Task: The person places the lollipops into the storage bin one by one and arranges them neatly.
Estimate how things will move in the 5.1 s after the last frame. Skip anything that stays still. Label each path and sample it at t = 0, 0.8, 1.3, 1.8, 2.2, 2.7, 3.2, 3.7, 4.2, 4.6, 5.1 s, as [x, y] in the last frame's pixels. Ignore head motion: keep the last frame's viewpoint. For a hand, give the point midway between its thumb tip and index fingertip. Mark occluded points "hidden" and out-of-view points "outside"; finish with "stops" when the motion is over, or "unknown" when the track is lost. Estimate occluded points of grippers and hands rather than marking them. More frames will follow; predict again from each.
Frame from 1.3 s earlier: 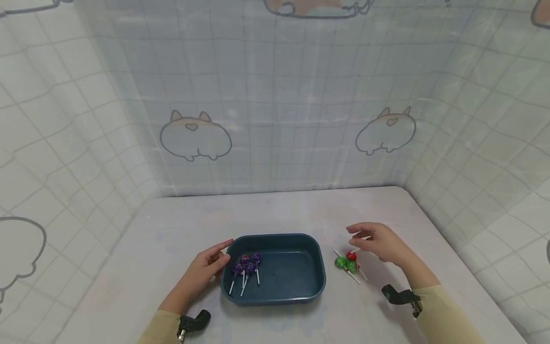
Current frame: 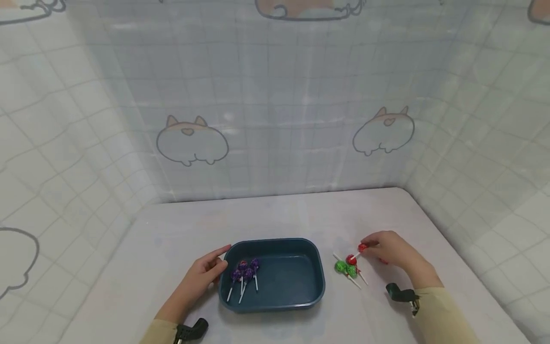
red lollipop: [362, 248] [367, 226] [351, 228] [330, 237] [308, 235] [275, 244] [263, 262] [262, 269] stops
right hand: [357, 252] [359, 227] [345, 229] [323, 240] [298, 238] [266, 248] [255, 266] [255, 273] [253, 274] [254, 271] [262, 247]

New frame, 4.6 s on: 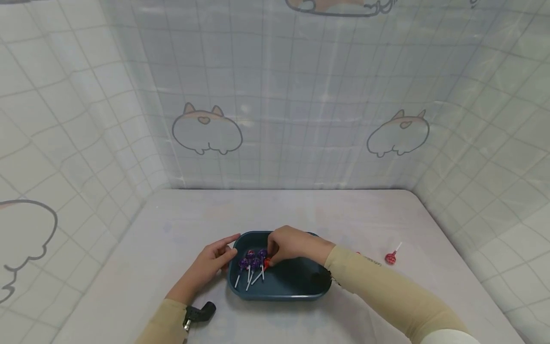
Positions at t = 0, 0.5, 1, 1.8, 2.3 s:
right hand: [262, 262] [272, 240] [310, 230] [366, 239] [381, 252]

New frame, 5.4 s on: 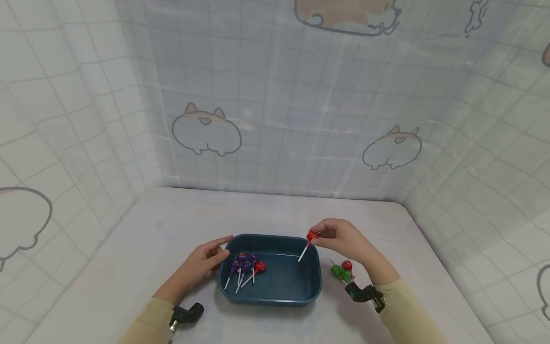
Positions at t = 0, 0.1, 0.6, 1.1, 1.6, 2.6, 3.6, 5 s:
red lollipop: [311, 236] [305, 236] [283, 238] [272, 243] [270, 257] [270, 260] stops
right hand: [304, 241] [297, 238] [273, 241] [262, 247] [261, 261] [262, 260] [311, 238] [340, 265]

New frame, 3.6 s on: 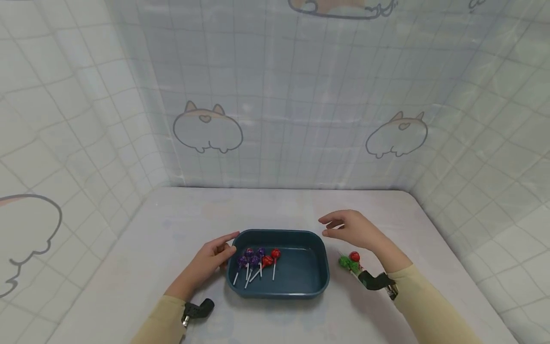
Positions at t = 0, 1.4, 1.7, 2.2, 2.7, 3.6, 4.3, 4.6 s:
red lollipop: [355, 257] [356, 258] [356, 256] [362, 243] [364, 235] [360, 234] [327, 234] [308, 240]
right hand: [314, 230] [345, 257] [346, 260] [351, 244] [355, 237] [352, 235] [319, 237] [300, 242]

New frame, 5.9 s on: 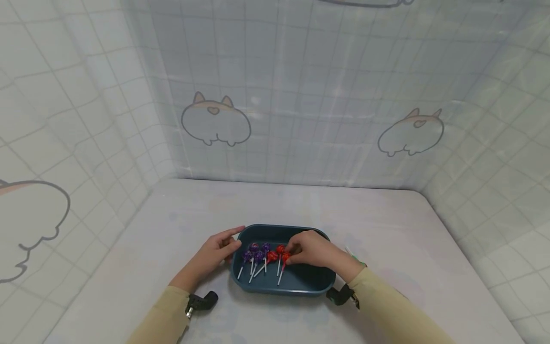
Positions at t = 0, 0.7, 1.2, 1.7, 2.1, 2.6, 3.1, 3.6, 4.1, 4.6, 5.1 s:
green lollipop: [360, 267] [360, 267] [360, 267] [360, 267] [360, 267] [360, 267] [360, 267] [358, 266] [367, 254] [371, 250] [374, 246]
right hand: [279, 261] [275, 260] [275, 260] [279, 251] [304, 243] [335, 244] [352, 250] [352, 268] [357, 258] [365, 248] [367, 246]

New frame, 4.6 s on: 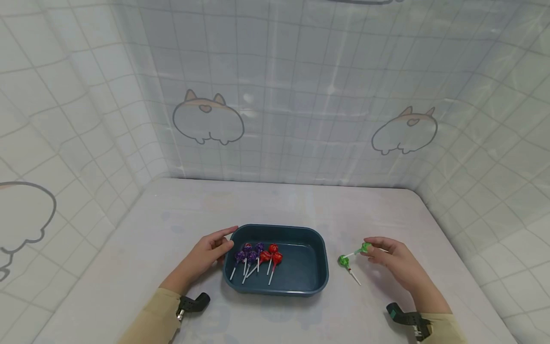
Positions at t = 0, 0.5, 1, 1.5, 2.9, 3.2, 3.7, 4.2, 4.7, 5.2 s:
green lollipop: [365, 248] [369, 245] [367, 241] [353, 235] [290, 243] [288, 248] [284, 250] stops
right hand: [360, 247] [362, 245] [361, 242] [347, 235] [282, 245] [279, 251] [277, 254] [275, 252] [286, 242] [318, 234]

